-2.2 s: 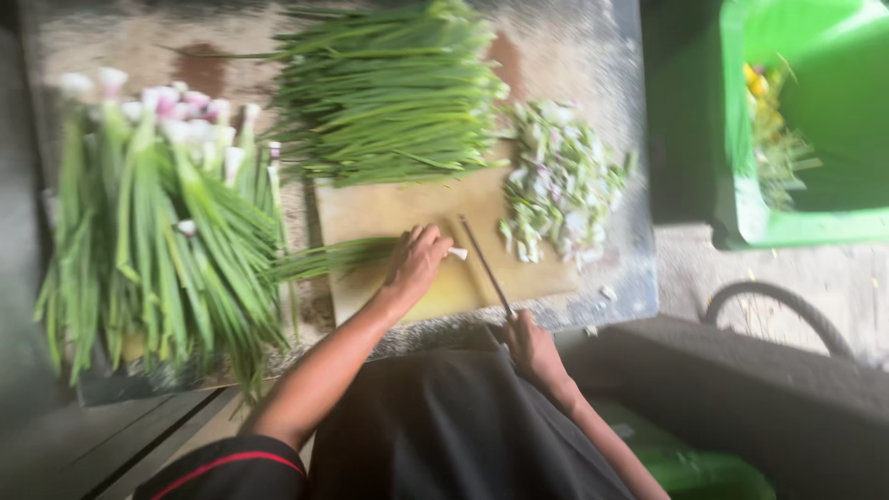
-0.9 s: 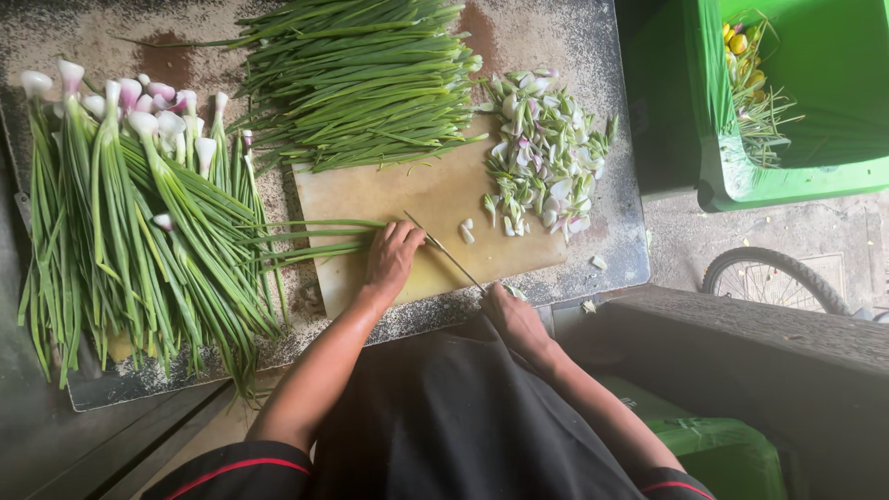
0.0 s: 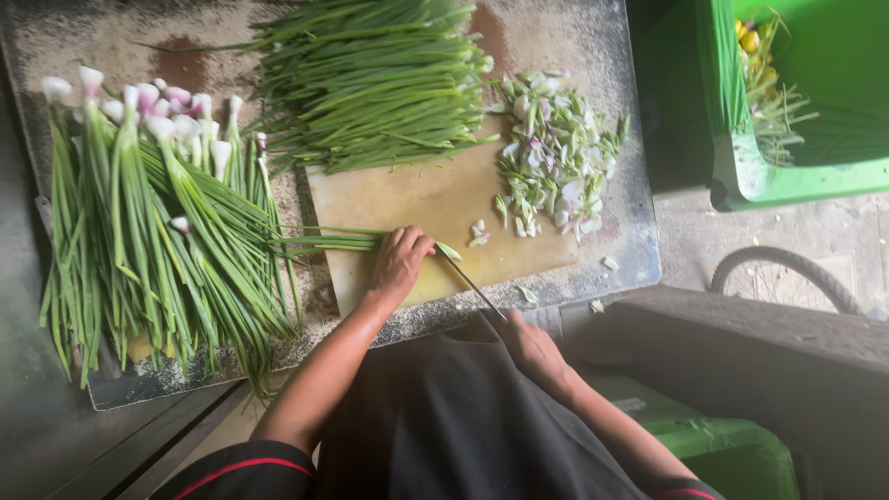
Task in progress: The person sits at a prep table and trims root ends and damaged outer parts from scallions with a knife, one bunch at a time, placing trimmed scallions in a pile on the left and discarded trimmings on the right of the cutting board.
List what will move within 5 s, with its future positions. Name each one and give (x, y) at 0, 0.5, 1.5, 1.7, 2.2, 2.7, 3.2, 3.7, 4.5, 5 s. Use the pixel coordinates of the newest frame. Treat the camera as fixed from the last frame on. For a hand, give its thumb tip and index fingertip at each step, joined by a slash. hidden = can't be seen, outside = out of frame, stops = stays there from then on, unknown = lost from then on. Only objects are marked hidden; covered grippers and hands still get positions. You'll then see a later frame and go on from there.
kitchen knife: (479, 292) (512, 252) (487, 249) (485, 248) (493, 260) (498, 266) (491, 259) (490, 269) (503, 287) (500, 300)
thick scallion with large white bulb: (203, 225) (203, 225) (203, 225) (190, 238) (184, 238) (359, 250) (371, 252) (371, 252) (358, 253) (351, 252)
left hand: (432, 248)/(429, 244) (408, 238)/(408, 229) (204, 142)/(167, 133) (150, 154)/(125, 156) (172, 144)/(149, 149) (455, 253)/(458, 250) (465, 259)/(473, 253) (462, 260)/(472, 254) (450, 256)/(458, 247) (441, 257)/(446, 248)
right hand: (502, 331)/(507, 327) (525, 306)/(532, 301) (492, 291)/(503, 283) (486, 290)/(496, 277) (511, 311)/(520, 307) (515, 319)/(523, 314) (521, 309)/(529, 304) (526, 322)/(530, 314) (525, 340)/(534, 332) (525, 351)/(536, 348)

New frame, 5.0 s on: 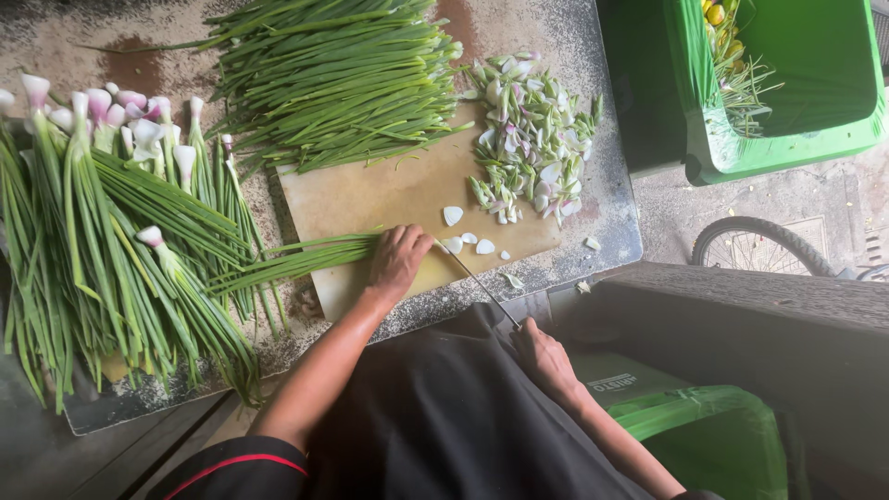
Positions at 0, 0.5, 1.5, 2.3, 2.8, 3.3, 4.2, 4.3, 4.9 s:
kitchen knife: (485, 289) (469, 277) (504, 273) (496, 253) (485, 249) (477, 234) (474, 245) (473, 252) (492, 277)
thick scallion with large white bulb: (331, 251) (321, 257) (345, 251) (328, 255) (315, 85) hidden hidden hidden hidden
leafy scallion with white bulb: (187, 211) (187, 211) (187, 211) (187, 211) (187, 211) (187, 211) (330, 243) (341, 243) (345, 244)
left hand: (422, 250)/(427, 241) (417, 248)/(421, 240) (433, 258)/(428, 245) (399, 259)/(391, 239) (381, 83)/(378, 74) (369, 48)/(348, 23) (420, 237)/(429, 230) (434, 246)/(440, 242) (435, 247)/(442, 245)
right hand: (513, 338)/(524, 334) (494, 313)/(505, 308) (526, 316)/(537, 310) (512, 296)/(524, 293) (506, 301)/(498, 298) (483, 279)/(495, 271) (493, 297)/(508, 294) (497, 302)/(508, 296) (526, 316)/(534, 309)

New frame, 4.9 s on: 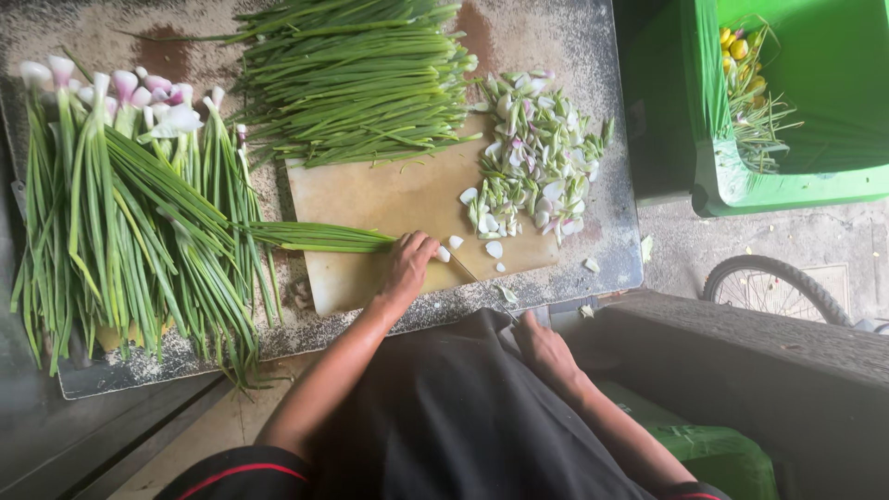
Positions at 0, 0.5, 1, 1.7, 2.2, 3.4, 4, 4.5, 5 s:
kitchen knife: (483, 286) (481, 291) (461, 280) (441, 264) (445, 273) (456, 278) (453, 280) (464, 244) (487, 228)
leafy scallion with white bulb: (342, 239) (342, 238) (339, 237) (331, 236) (327, 234) (312, 234) (302, 235) (300, 230) (343, 50)
left hand: (429, 250)/(436, 249) (427, 256)/(433, 252) (422, 256)/(428, 248) (407, 252)/(414, 244) (397, 248)/(402, 243) (375, 246)/(368, 238) (373, 260)/(354, 227) (369, 224)/(355, 215) (417, 50)/(407, 35)
right hand: (513, 329)/(522, 323) (509, 337)/(518, 327) (490, 327)/(499, 317) (469, 312)/(483, 305) (472, 318)/(485, 310) (484, 322)/(487, 317) (481, 325)/(493, 316) (479, 294)/(491, 290) (490, 278)/(502, 274)

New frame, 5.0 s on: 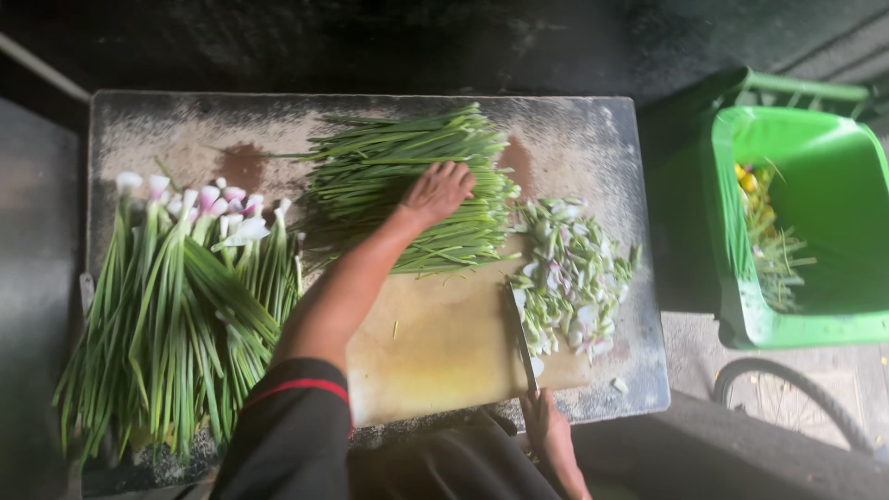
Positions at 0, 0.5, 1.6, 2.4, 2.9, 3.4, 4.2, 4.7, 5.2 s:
kitchen knife: (524, 347) (507, 344) (504, 383) (490, 387) (474, 386) (528, 372) (505, 362) (488, 358) (491, 370)
thin scallion with pale stem: hidden hidden (381, 361) (388, 353) (381, 351) (359, 350) (379, 154) hidden hidden
small scallion with purple bulb: (299, 303) (299, 303) (299, 303) (299, 303) (299, 303) (299, 303) (299, 303) (299, 303) (319, 328)
left hand: (475, 191)/(467, 176) (346, 229)/(335, 223) (452, 361)/(457, 355) (463, 371)/(462, 368) (446, 365)/(448, 358) (424, 360)/(427, 350) (460, 153)/(446, 117) (287, 260)/(274, 254) (278, 274)/(275, 266)
right hand: (526, 401)/(537, 396) (503, 392)/(521, 383) (527, 437)/(540, 434) (530, 444)/(533, 431) (501, 440)/(511, 431) (533, 428)/(544, 428) (498, 400)/(514, 387) (497, 407)/(507, 398) (505, 425)/(516, 425)

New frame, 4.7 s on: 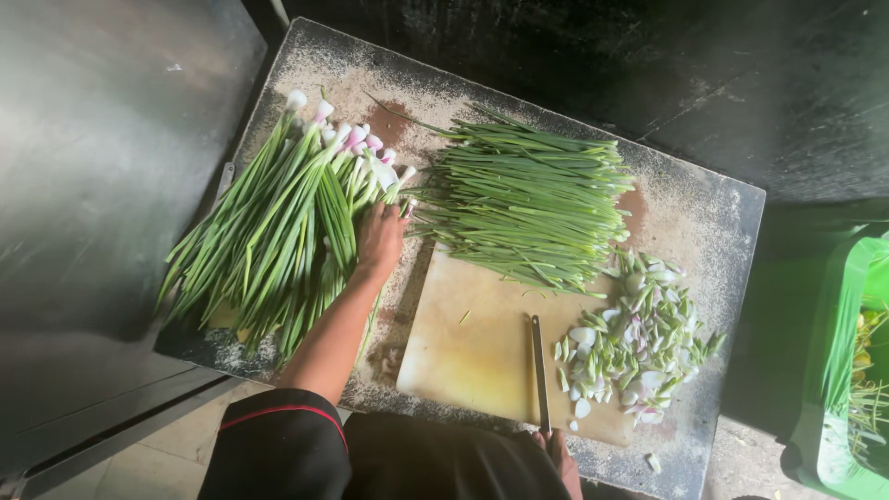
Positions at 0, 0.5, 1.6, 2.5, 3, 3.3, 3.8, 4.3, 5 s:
kitchen knife: (540, 381) (543, 393) (559, 419) (550, 444) (539, 436) (572, 409) (545, 398) (544, 385) (548, 408)
very thin two-leaf scallion: hidden (372, 280) (475, 351) (461, 343) (456, 346) (441, 342) (532, 161) hidden hidden
small scallion with purple bulb: (385, 271) (402, 290) (397, 290) (397, 290) (397, 290) (397, 290) (400, 284) (404, 278) (455, 333)
left hand: (407, 216)/(398, 207) (405, 225)/(405, 217) (516, 394)/(522, 393) (495, 374)/(503, 370) (496, 376)/(502, 368) (481, 363)/(489, 356) (568, 178)/(580, 174) (456, 238)/(448, 227) (521, 393)/(523, 394)
right hand: (535, 430)/(545, 425) (539, 450)/(548, 454) (561, 485)/(572, 483) outside/(578, 492) (553, 494)/(562, 488) (561, 470)/(573, 474) (543, 453)/(552, 451) (541, 442)/(550, 446) (552, 475)/(560, 470)

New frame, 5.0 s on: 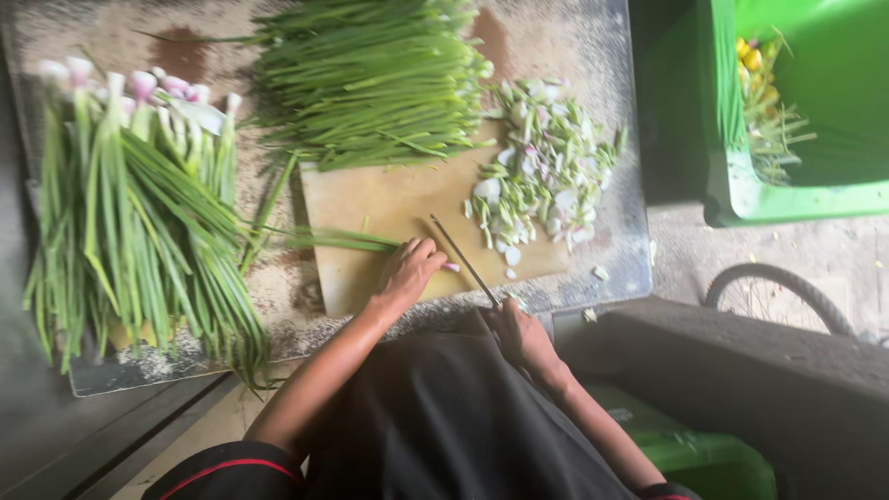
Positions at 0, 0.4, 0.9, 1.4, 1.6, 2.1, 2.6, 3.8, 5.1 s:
kitchen knife: (469, 268) (472, 277) (474, 283) (474, 277) (475, 278) (476, 280) (506, 294) (492, 291) (490, 262)
small scallion with purple bulb: (364, 243) (371, 242) (368, 240) (368, 239) (368, 239) (368, 239) (355, 236) (352, 236) (347, 38)
left hand: (436, 266)/(438, 266) (441, 266)/(445, 264) (432, 265)/(438, 258) (429, 264)/(442, 258) (431, 263)/(443, 259) (428, 264)/(439, 258) (410, 259)/(419, 252) (398, 256)/(410, 246) (401, 20)/outside
right hand: (494, 323)/(500, 316) (504, 319)/(515, 314) (507, 323)/(516, 318) (504, 316)/(516, 311) (503, 314)/(515, 310) (511, 324)/(519, 320) (526, 339)/(536, 332) (515, 344)/(524, 334) (487, 290)/(497, 285)

